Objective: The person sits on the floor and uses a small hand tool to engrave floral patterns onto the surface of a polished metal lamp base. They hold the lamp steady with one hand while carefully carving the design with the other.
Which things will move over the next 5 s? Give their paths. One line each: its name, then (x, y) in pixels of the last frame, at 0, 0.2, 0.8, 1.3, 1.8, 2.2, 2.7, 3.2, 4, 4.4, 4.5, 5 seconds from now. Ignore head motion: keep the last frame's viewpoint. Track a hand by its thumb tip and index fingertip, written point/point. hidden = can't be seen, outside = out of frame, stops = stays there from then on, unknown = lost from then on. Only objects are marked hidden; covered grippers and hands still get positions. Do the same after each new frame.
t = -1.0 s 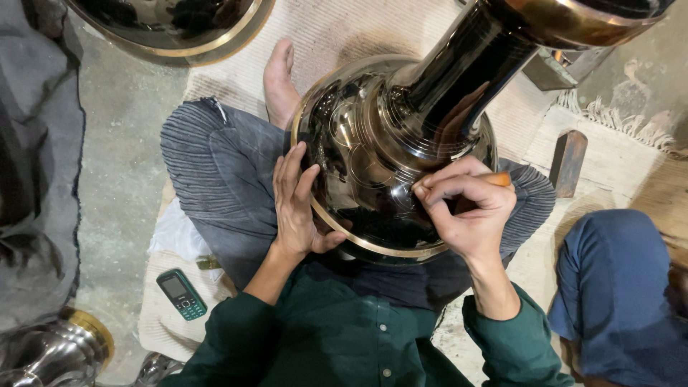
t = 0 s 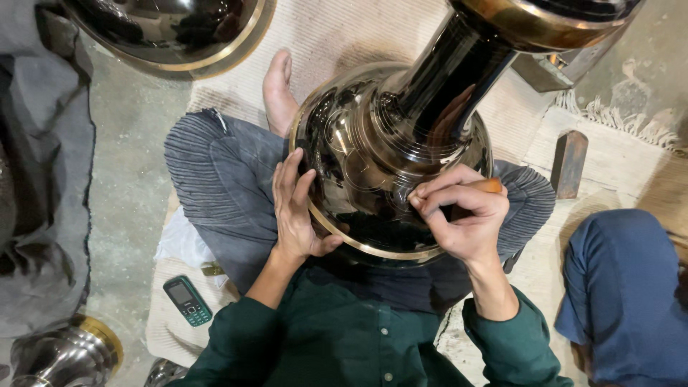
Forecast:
orange-handled engraving tool: (473, 188) (473, 188) (471, 188) (470, 189) (470, 188) (491, 215) (484, 220) (485, 225) (480, 227) stops
right hand: (419, 195)/(423, 206) (419, 195)/(423, 206) (418, 195)/(424, 207) (420, 197)/(425, 209) (427, 202)/(428, 211) (448, 196)/(461, 189) (448, 193)/(465, 189) (449, 194)/(454, 201) (440, 196)/(443, 205) (438, 198)/(440, 208) (437, 199)/(440, 210) (434, 201)/(438, 214)

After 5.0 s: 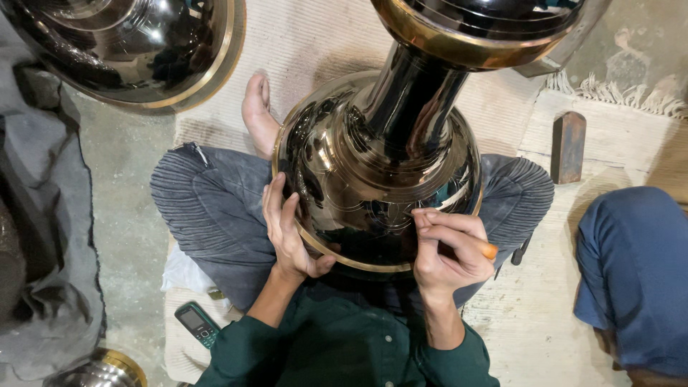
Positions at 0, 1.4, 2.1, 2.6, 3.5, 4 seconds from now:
black and brass lamp base: (403, 127) (407, 126) (408, 124) (408, 122) (410, 125) (430, 143)
orange-handled engraving tool: (467, 238) (462, 241) (462, 240) (463, 240) (516, 233) (479, 234)
left hand: (334, 255)/(292, 191) (334, 254)/(292, 190) (335, 253)/(292, 191) (336, 251)/(292, 189) (344, 246)/(298, 178) (401, 156)/(378, 66)
right hand: (419, 212)/(423, 226) (416, 220)/(418, 236) (416, 222)/(418, 238) (415, 222)/(418, 237) (498, 221)/(501, 215) (465, 214)/(460, 208)

